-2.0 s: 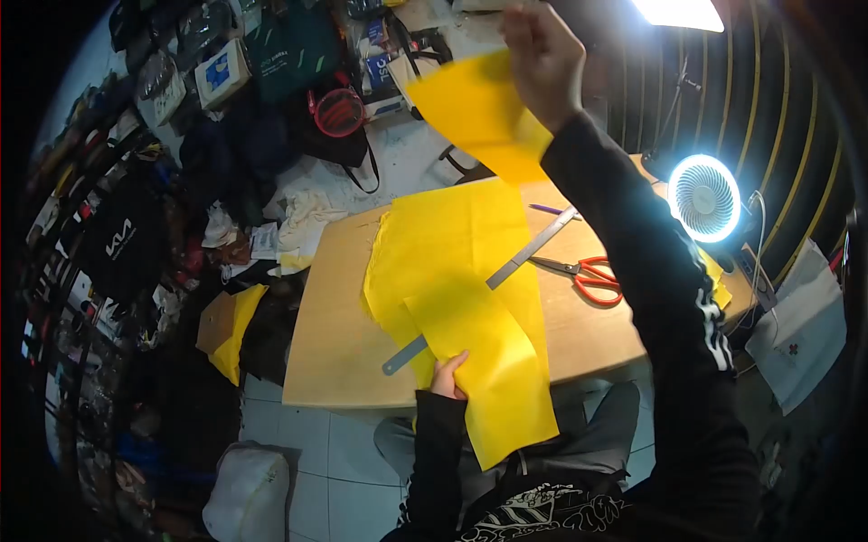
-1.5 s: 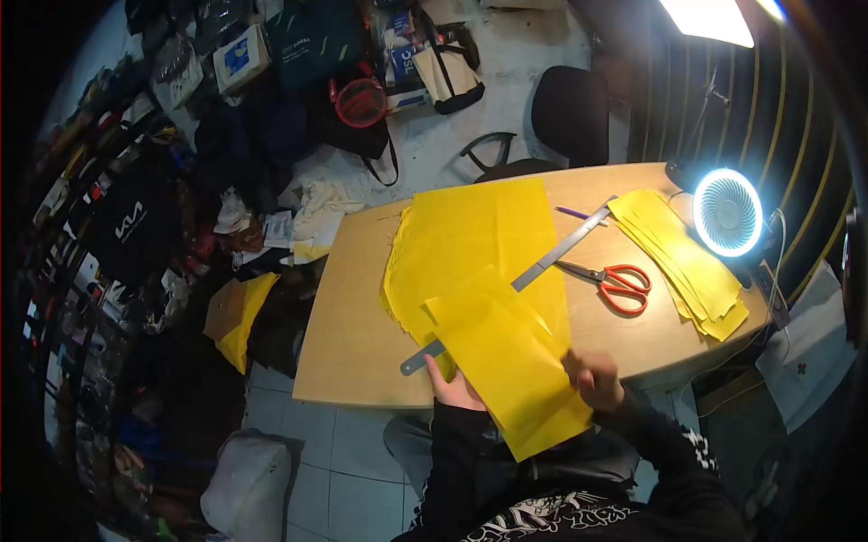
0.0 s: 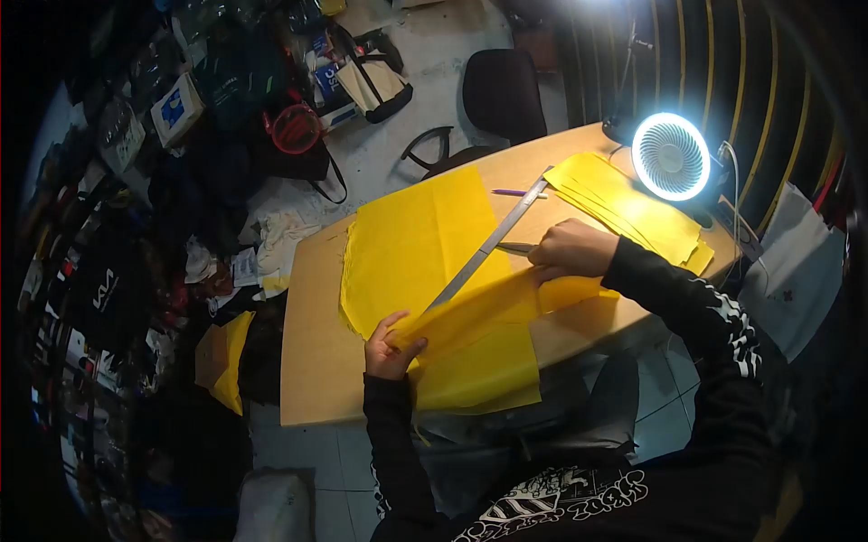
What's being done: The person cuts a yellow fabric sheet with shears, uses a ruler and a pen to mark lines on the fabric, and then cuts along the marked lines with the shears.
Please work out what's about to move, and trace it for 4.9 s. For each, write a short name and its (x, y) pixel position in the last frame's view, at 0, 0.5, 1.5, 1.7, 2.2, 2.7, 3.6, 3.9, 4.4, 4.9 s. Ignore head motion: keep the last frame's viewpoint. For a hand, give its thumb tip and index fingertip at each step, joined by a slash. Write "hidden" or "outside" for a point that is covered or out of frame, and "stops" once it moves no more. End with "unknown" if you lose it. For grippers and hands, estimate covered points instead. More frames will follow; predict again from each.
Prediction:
yellow fabric strip: (491, 312) (500, 296) (627, 218) (637, 213) (635, 213) stops
long steel ruler: (483, 253) (483, 253) (483, 253) (483, 253) (483, 253) (493, 244) (451, 287) (458, 288) (468, 277) (421, 302)
left hand: (425, 343)/(405, 312) (403, 321)/(392, 303) (563, 160)/(552, 136) (595, 193)/(581, 164) unknown
right hand: (542, 286)/(548, 266) (581, 264)/(575, 249) (693, 227)/(703, 224) (686, 237)/(710, 217) (646, 241)/(657, 218) (652, 240)/(657, 226) (559, 278)/(554, 252) stops

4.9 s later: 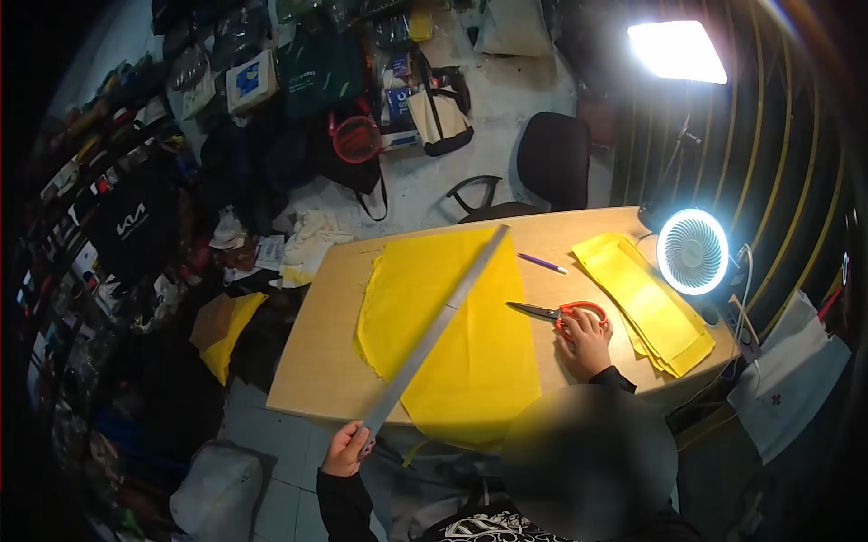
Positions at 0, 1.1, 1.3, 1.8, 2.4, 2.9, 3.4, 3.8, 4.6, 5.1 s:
long steel ruler: (434, 332) (330, 331) (346, 323) (336, 335) (338, 324) (437, 319) (469, 340) (473, 341) (472, 343) (471, 329)
left hand: (364, 427)/(372, 432) (315, 420)/(298, 411) (347, 412)/(326, 407) (406, 400)/(381, 379) (317, 405)/(325, 417) (401, 413)/(407, 426) (464, 444)/(471, 447) (475, 454)/(480, 447) (473, 461)/(477, 452) (435, 354)/(419, 328)
right hand: (560, 341)/(565, 319) (560, 340)/(568, 320) (560, 340)/(567, 322) (565, 336)/(572, 319) (565, 336)/(572, 319) (566, 338)/(572, 319) (566, 338)/(573, 319) (566, 338)/(574, 320) (566, 338)/(573, 319) (492, 342)/(503, 310)

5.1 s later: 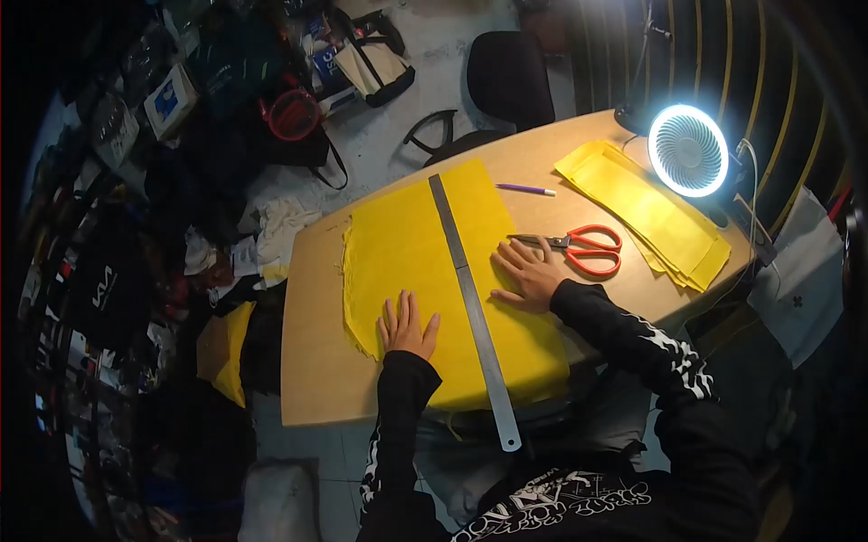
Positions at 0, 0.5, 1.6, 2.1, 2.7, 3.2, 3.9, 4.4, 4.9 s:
large yellow fabric sheet: (450, 287) (448, 281) (451, 280) (463, 274) (453, 276) (453, 276) (437, 276) (450, 277) (450, 277)
long steel ruler: (472, 306) (472, 306) (472, 306) (484, 272) (464, 275) (460, 258) (448, 249) (454, 250) (460, 252)
left hand: (435, 322)/(410, 297) (429, 298)/(404, 274) (429, 287)/(406, 265) (481, 298)/(451, 271) (468, 305)/(451, 271) (420, 311)/(431, 277) (394, 299)/(395, 279) (399, 300)/(402, 285) (401, 308)/(407, 298)
right hand: (495, 293)/(497, 253) (485, 275)/(489, 237) (495, 254)/(497, 224) (517, 239)/(528, 220) (509, 246)/(517, 220) (509, 247)/(518, 219) (488, 281)/(513, 223) (501, 289)/(518, 224) (511, 291)/(516, 223)

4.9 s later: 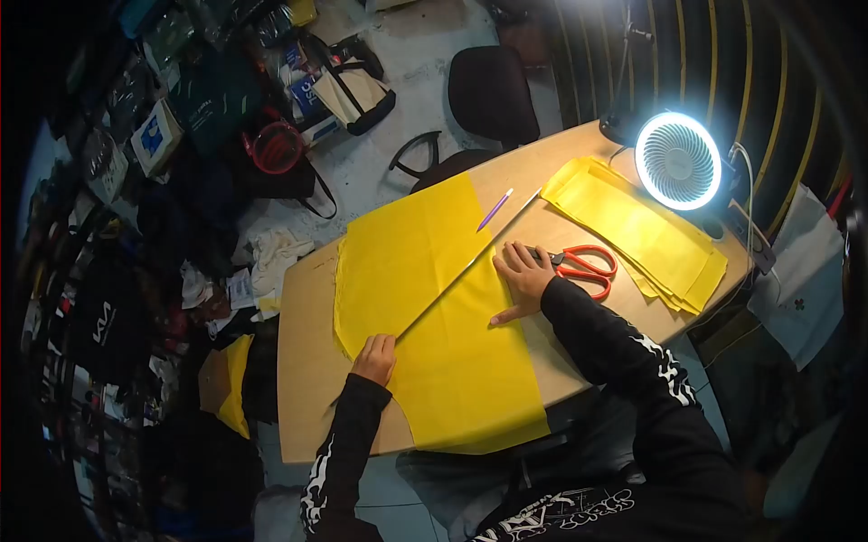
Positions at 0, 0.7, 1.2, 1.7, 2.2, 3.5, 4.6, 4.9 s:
large yellow fabric sheet: (435, 312) (435, 312) (435, 312) (444, 316) (431, 323) (422, 325) (421, 318) (421, 318)
long steel ruler: (438, 298) (442, 308) (442, 315) (438, 301) (413, 294) (417, 298) stops
purple pen: (494, 210) (494, 210) (444, 195) (537, 256) (595, 255) (485, 279) (523, 255) (526, 250)
red-handled shears: (574, 267) (574, 267) (574, 267) (533, 256) (573, 241) (609, 237) stops
left hand: (387, 350)/(392, 340) (381, 358)/(389, 346) (384, 360)/(390, 345) (386, 350)/(380, 315) (387, 329)/(380, 310) (411, 359)/(359, 336) (378, 342)/(339, 325) (372, 340)/(324, 331)
right hand: (496, 328)/(500, 256) (500, 299)/(501, 261) (432, 210)/(432, 206) (541, 267)/(548, 245) (575, 253)/(584, 241) (486, 281)/(467, 268) (524, 268)/(517, 250) (527, 261)/(519, 253)

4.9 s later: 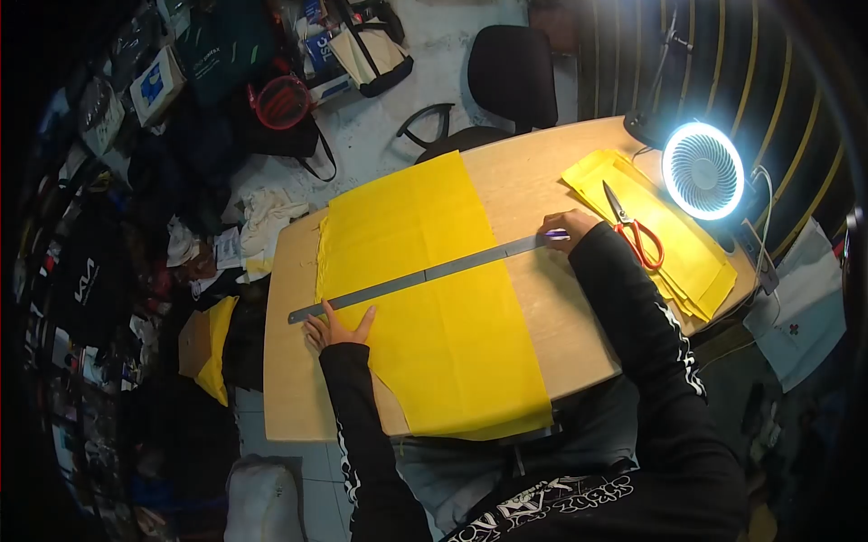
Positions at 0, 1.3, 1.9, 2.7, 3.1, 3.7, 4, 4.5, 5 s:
purple pen: (555, 234) (545, 239) (545, 240) (544, 240) (546, 222) (531, 255) (547, 176) (532, 236) (528, 241)
right hand: (547, 245)/(540, 236) (543, 246)/(528, 239) (542, 245)/(528, 237) (543, 245)/(526, 239) (546, 233)/(531, 209) (524, 232)/(504, 229) (539, 204)/(532, 196) (509, 251)/(514, 258) (506, 251)/(513, 256)

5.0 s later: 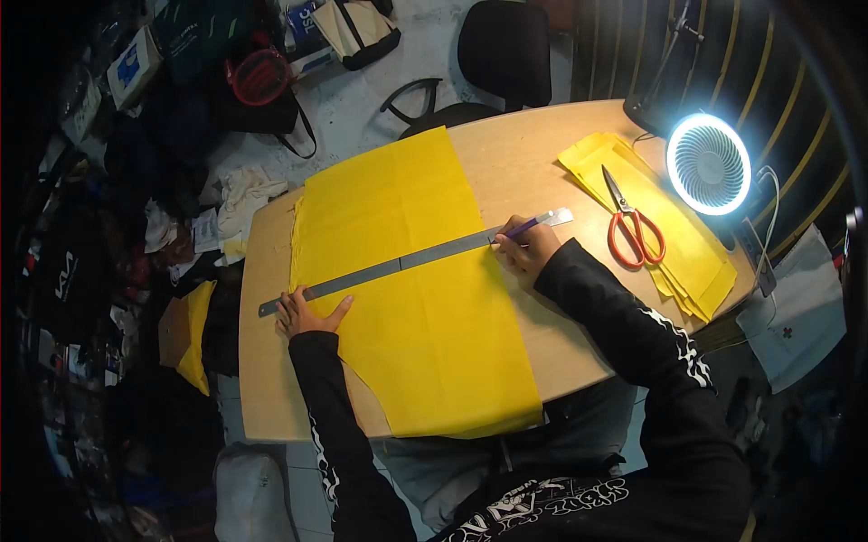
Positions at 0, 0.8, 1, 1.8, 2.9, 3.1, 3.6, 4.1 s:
purple pen: (522, 228) (522, 227) (522, 226) (522, 227) (500, 232) (441, 244) (425, 256) (425, 256)
right hand: (497, 238)/(504, 243) (498, 237)/(504, 244) (499, 237)/(504, 243) (498, 240)/(505, 243) (466, 251)/(475, 249) (416, 263)/(426, 262) (402, 270)/(415, 269) (401, 270)/(414, 269)

